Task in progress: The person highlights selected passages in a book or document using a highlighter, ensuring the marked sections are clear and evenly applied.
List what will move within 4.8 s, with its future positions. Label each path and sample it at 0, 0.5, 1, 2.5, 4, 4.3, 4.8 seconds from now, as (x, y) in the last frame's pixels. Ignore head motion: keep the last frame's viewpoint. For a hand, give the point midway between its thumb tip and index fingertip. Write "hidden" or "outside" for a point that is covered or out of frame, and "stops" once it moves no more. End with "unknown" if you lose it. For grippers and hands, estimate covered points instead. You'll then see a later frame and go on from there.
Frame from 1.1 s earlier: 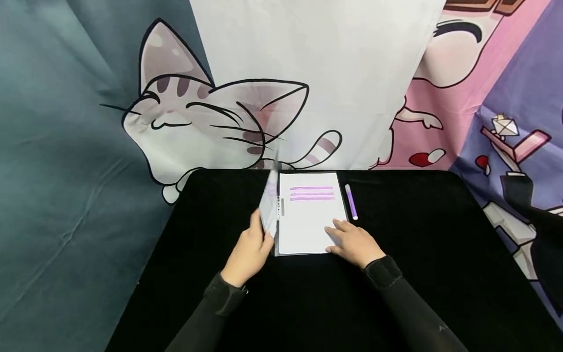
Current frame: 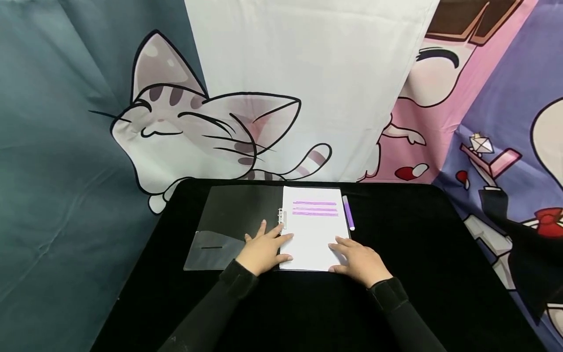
purple highlighter: (348, 213) (348, 213) (349, 211) (320, 203) hidden (361, 196) (358, 200)
clear highlighter cap: (345, 199) (345, 199) (344, 201) (299, 206) hidden (303, 277) (301, 292)
left hand: (285, 247) (288, 248) (288, 248) (300, 208) unknown
right hand: (323, 258) (342, 213) (347, 217) (319, 209) unknown

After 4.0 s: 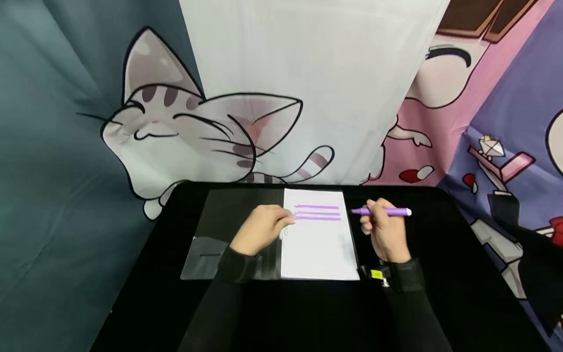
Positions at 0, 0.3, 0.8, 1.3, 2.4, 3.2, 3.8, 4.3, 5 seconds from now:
purple highlighter: hidden (371, 210) (366, 212) (359, 212) (348, 210) (313, 211) stops
clear highlighter cap: hidden (306, 287) (304, 302) stops

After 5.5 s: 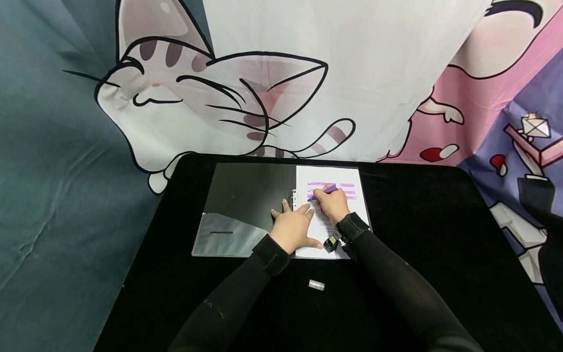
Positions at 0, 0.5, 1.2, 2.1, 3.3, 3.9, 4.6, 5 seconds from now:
right hand: (311, 196) (313, 196) (315, 196) (317, 196) (320, 196) stops

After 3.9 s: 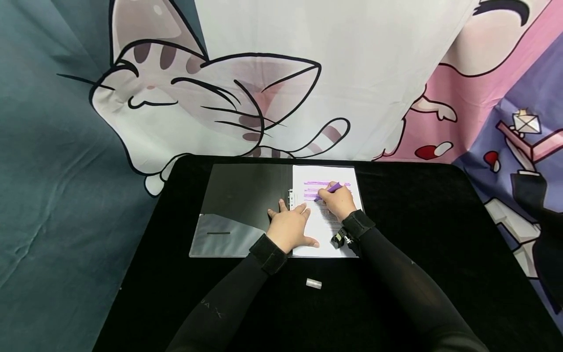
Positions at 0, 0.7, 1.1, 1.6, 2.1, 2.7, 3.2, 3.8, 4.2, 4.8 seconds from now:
purple highlighter: (329, 192) (332, 192) (332, 192) (333, 192) (334, 192) (336, 192) (338, 192) stops
right hand: (317, 195) (320, 196) (320, 195) (321, 196) (323, 196) (324, 195) (325, 195) (328, 196) stops

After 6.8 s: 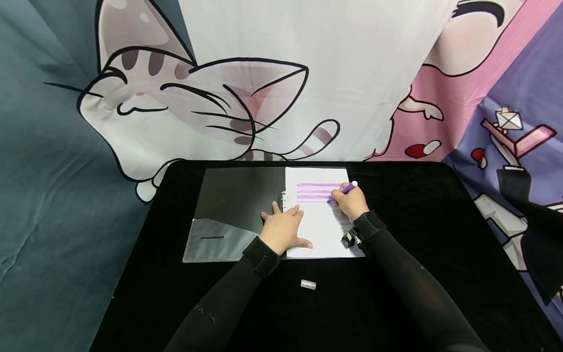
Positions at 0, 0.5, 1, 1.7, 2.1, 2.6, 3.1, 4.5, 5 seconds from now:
purple highlighter: (342, 193) (343, 192) (345, 192) (347, 193) (348, 192) (349, 192) (350, 192) (355, 193) (357, 193)
right hand: (330, 197) (331, 196) (333, 196) (334, 196) (336, 196) (337, 196) (337, 197) (344, 197) (345, 197)

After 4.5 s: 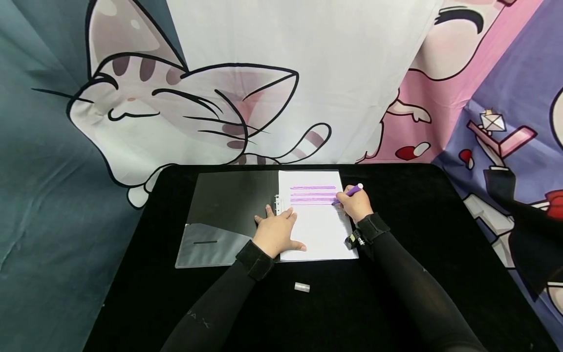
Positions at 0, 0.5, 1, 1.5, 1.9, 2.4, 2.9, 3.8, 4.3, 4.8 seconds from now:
purple highlighter: (347, 195) (349, 195) (350, 195) (352, 195) (353, 195) (356, 195) (358, 196) (306, 195) stops
right hand: (336, 199) (337, 199) (339, 199) (340, 199) (341, 199) (343, 199) (344, 198) (296, 198) (292, 199) (291, 200)

